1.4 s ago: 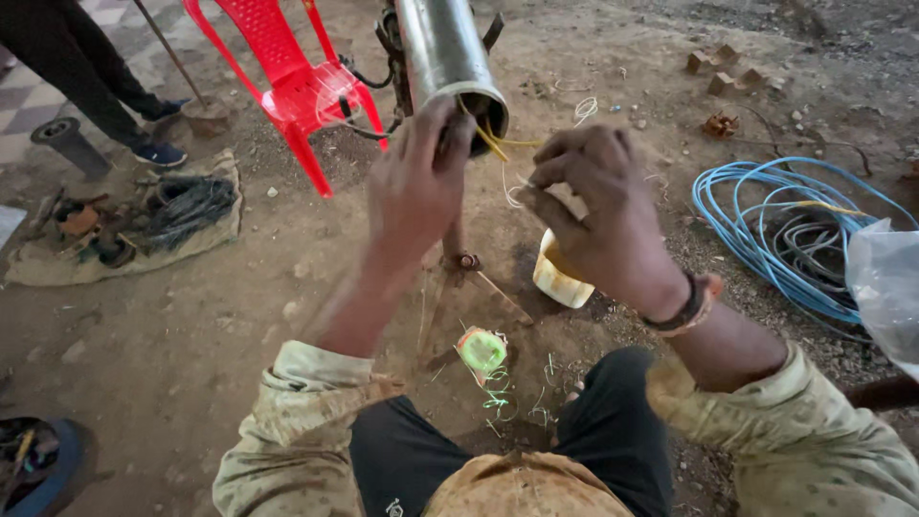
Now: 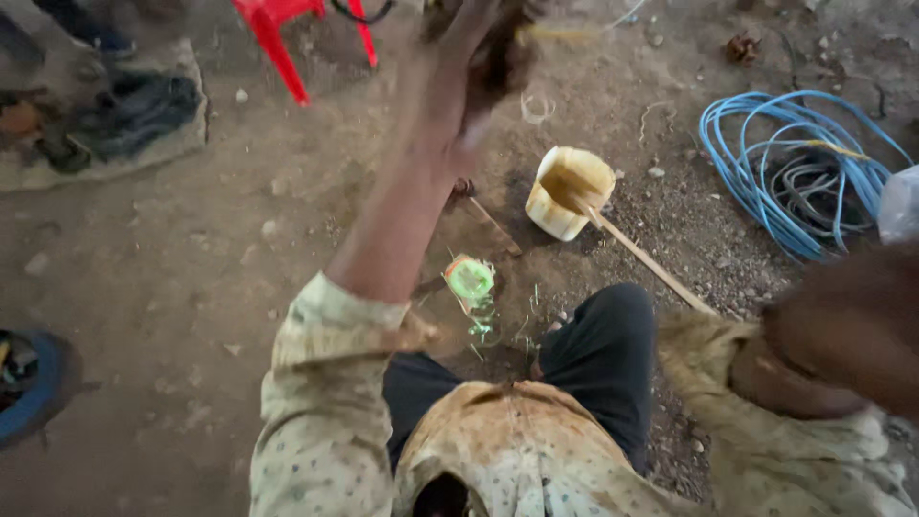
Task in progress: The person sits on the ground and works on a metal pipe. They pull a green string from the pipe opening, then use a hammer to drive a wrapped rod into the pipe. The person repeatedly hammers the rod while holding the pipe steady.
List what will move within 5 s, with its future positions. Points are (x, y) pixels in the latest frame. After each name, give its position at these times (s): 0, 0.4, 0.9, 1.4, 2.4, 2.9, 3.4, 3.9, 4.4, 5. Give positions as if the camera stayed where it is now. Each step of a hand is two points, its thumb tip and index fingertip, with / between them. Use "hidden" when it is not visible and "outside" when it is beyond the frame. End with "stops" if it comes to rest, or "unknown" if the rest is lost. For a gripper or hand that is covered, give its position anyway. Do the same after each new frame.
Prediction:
white wire with yellow sleeve: hidden (520, 38) (521, 105) (518, 114) (512, 111) (548, 109) (574, 104) (524, 116) stops
white wire with yellow sleeve: (611, 20) (611, 20) (611, 20) (611, 20) (593, 71) (581, 55) (600, 93) (539, 116) stops
white wire with yellow sleeve: hidden outside outside outside outside hidden hidden hidden (431, 141) (491, 107)
left hand: (482, 2)/(503, 12) (491, 68)/(493, 62) (517, 48)/(530, 68) (497, 45)/(519, 66) (539, 24)/(551, 36) (559, 17)/(570, 26) (563, 14)/(576, 10) (337, 8)/(351, 24) (461, 218)/(441, 175) (464, 68)/(468, 80)
right hand: (761, 220)/(779, 208) (550, 117)/(559, 83) (529, 160)/(523, 166) (560, 134)/(555, 128) (877, 298)/(859, 281) (621, 142)/(621, 108) (607, 153)/(598, 168) (487, 297)/(473, 277) (474, 138)/(438, 147) (480, 136)/(463, 143)

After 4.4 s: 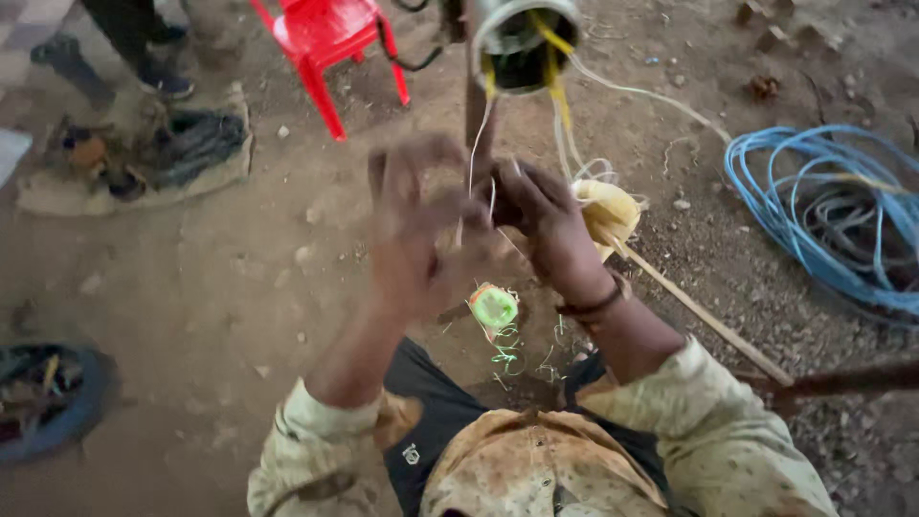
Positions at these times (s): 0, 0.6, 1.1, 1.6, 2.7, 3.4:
white wire with yellow sleeve: (560, 144) (560, 144) (560, 144) (570, 159) (554, 172) (581, 161)
white wire with yellow sleeve: (573, 146) (573, 146) (573, 146) (582, 161) (569, 160) (595, 156)
white wire with yellow sleeve: (472, 165) (529, 135) (502, 148) (491, 181) stops
left hand: (497, 241)/(479, 199) (501, 100)/(504, 112) (493, 93)/(495, 104) (537, 130)/(541, 125) (549, 120)/(555, 125) (578, 99)/(581, 105)
right hand: (510, 165)/(474, 174) (515, 164)/(497, 171) (551, 371)/(535, 351) (578, 223)/(584, 199) (540, 192)/(552, 178) (607, 184)/(579, 213)

